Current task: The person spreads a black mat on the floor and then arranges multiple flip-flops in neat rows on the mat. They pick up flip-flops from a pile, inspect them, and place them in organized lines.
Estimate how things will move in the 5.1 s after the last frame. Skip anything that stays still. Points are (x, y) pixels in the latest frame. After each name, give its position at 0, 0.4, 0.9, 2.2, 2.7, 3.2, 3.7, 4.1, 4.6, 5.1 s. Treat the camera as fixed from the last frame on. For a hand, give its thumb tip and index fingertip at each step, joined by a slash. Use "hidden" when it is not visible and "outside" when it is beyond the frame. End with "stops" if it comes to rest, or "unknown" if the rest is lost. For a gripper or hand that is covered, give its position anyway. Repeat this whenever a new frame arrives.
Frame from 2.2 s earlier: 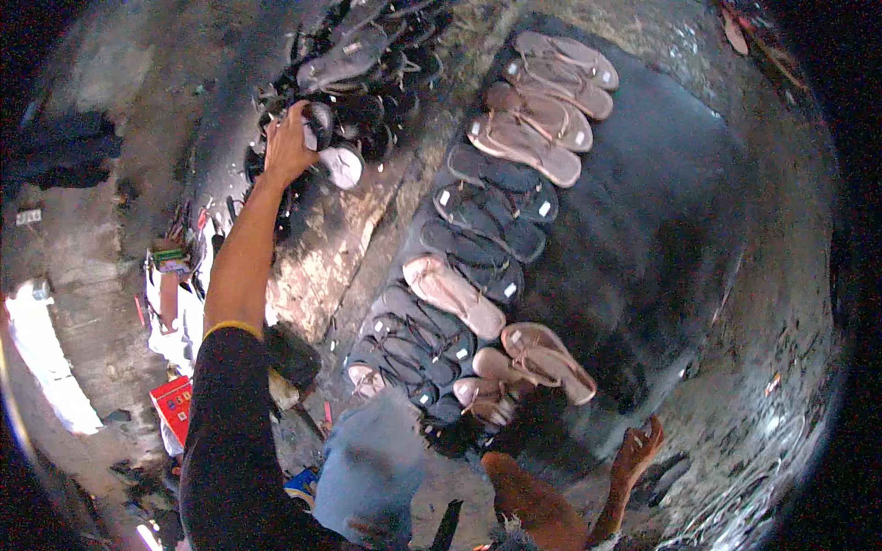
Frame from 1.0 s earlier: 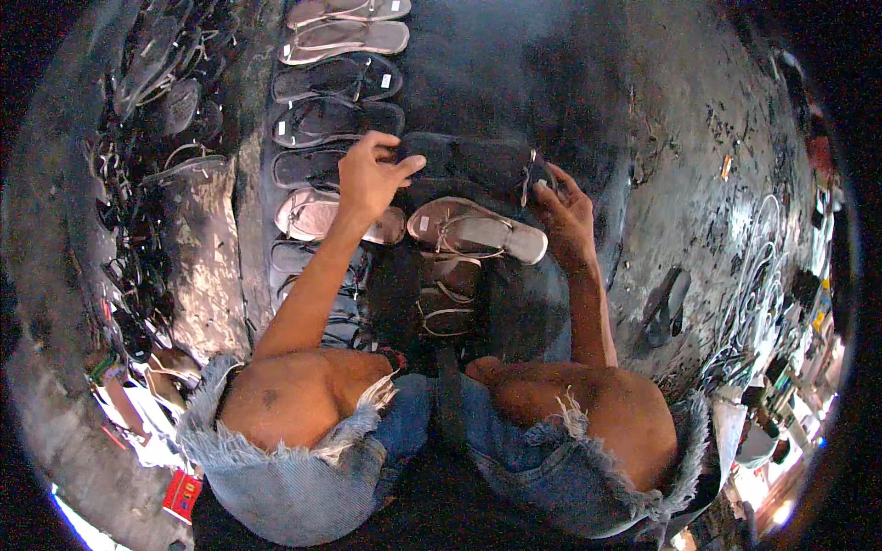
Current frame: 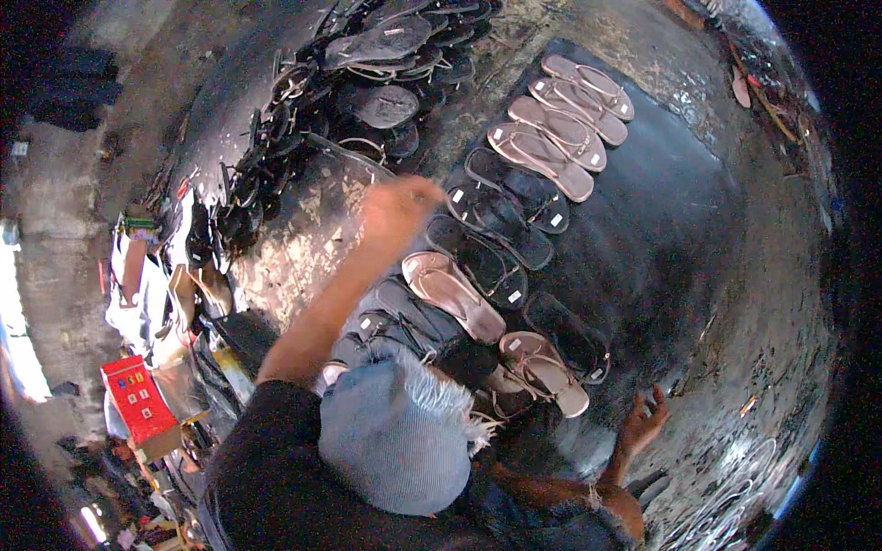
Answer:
rose-gold flip-flop: hidden hidden hidden (371, 67) (351, 60) (522, 146) (618, 297) (594, 295) stops
rose-gold flip-flop: (379, 41) (379, 41) (365, 47) (360, 282) (360, 282) (360, 282) (360, 282) (360, 282) (367, 265) (375, 247)
left hand: (430, 198)/(440, 195) (387, 126)/(380, 93) (412, 40)/(390, 9) (373, 207)/(359, 178) (335, 77)/(340, 57) (479, 109)/(466, 82) (570, 266)/(569, 252) (553, 265)/(548, 254) (540, 266)/(548, 254) (377, 297)/(361, 230)
right hand: (639, 395)/(655, 387) (655, 345)/(666, 336) (652, 380)/(663, 374) (666, 359)/(676, 349) (658, 378)/(667, 370) (642, 274)/(651, 245) (643, 326)/(653, 309) (615, 320)/(628, 309) (616, 326)/(644, 314) (656, 333)/(674, 314)

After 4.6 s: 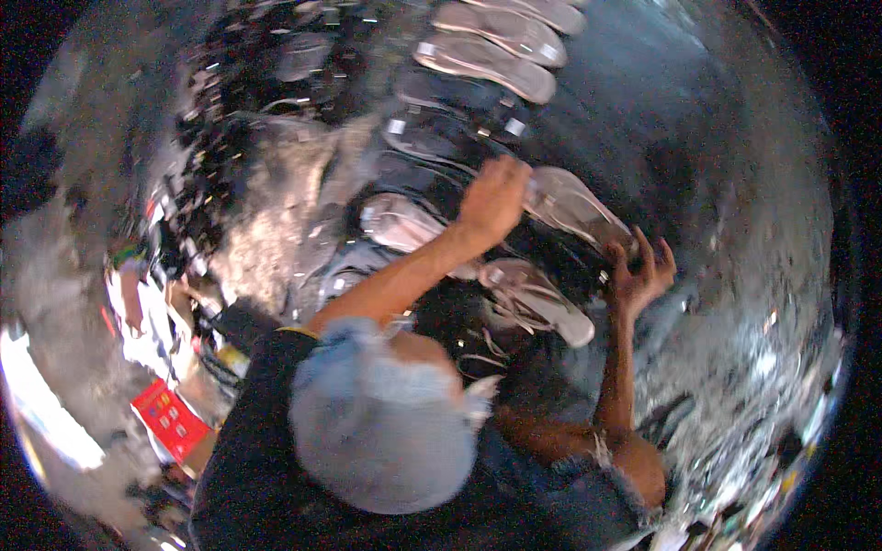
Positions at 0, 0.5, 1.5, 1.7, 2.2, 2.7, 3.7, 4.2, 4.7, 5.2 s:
rose-gold flip-flop: (327, 222) (331, 202) (598, 171) (586, 171) (594, 171) stops
rose-gold flip-flop: hidden hidden hidden hidden (295, 18) outside (321, 22) outside (627, 127) (618, 133)
left hand: (516, 186)/(523, 171) (342, 254)/(314, 189) (548, 140)/(538, 125) (537, 140)/(532, 132) (299, 116)/(312, 86) outside (308, 31)/(311, 5) outside (557, 104)/(550, 92) (558, 115)/(551, 111)
right hand: (615, 244)/(645, 228) (660, 251)/(679, 228) (634, 208)/(650, 198) (627, 210)/(646, 196) (693, 281)/(716, 281) (690, 297)/(703, 291) (737, 203)/(750, 196) (657, 51)/(631, 27) (654, 168)/(644, 160) (645, 179)/(654, 163)

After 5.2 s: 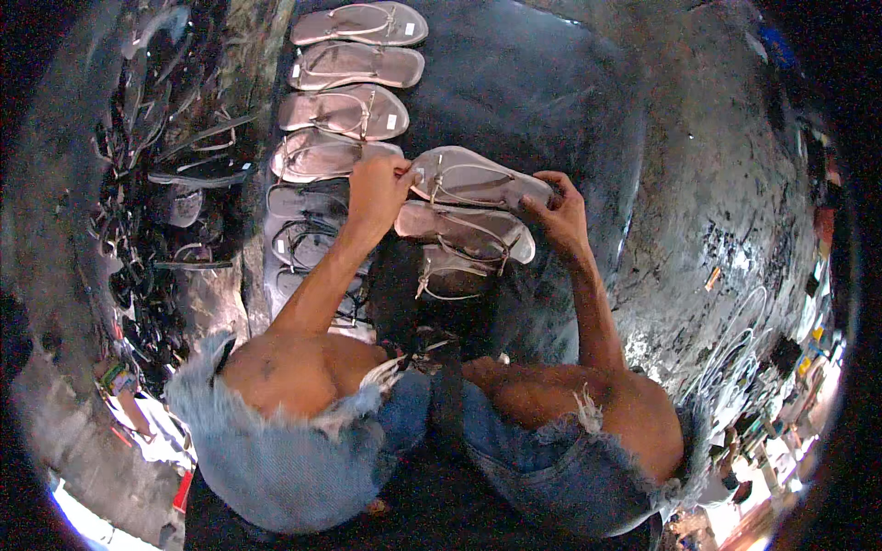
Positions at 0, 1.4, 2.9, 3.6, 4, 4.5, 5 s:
rose-gold flip-flop: (482, 179) (468, 189) stops
rose-gold flip-flop: (204, 138) hidden (150, 104) (239, 377) (234, 378) (234, 378) hidden
black flip-flop: (200, 176) (205, 177) (364, 263) stops
left hand: (418, 177)/(411, 172) (197, 133)/(206, 105) (188, 118)/(172, 101) (251, 338)/(249, 331) (212, 214)/(171, 192) (190, 207)/(166, 199) (221, 180)/(193, 153)
right hand: (530, 201)/(539, 178) (511, 155)/(539, 127) (496, 204)/(495, 191) (554, 196)/(557, 180) (571, 144)/(578, 124) (567, 170)/(571, 153) (558, 164)/(561, 145)

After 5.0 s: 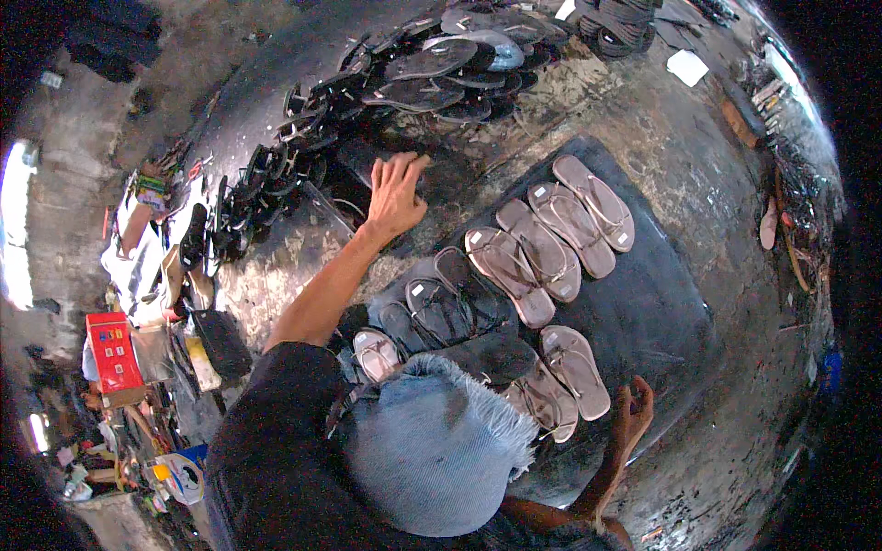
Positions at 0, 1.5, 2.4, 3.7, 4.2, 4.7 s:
black flip-flop: hidden (414, 189) (421, 163) (601, 278) (640, 343) (620, 333)
dark-soled flip-flop: (375, 168) hidden hidden (417, 227) stops
left hand: (418, 197)/(424, 157) (353, 167)/(350, 175) (360, 152)/(360, 164) (534, 216)/(536, 180) (608, 298)/(633, 229) (598, 288)/(590, 273)
right hand: (625, 391)/(636, 380) (466, 205)/(465, 205) (475, 188)/(461, 150) (619, 343)/(631, 310) (650, 406)/(662, 398) (647, 377)/(657, 363)

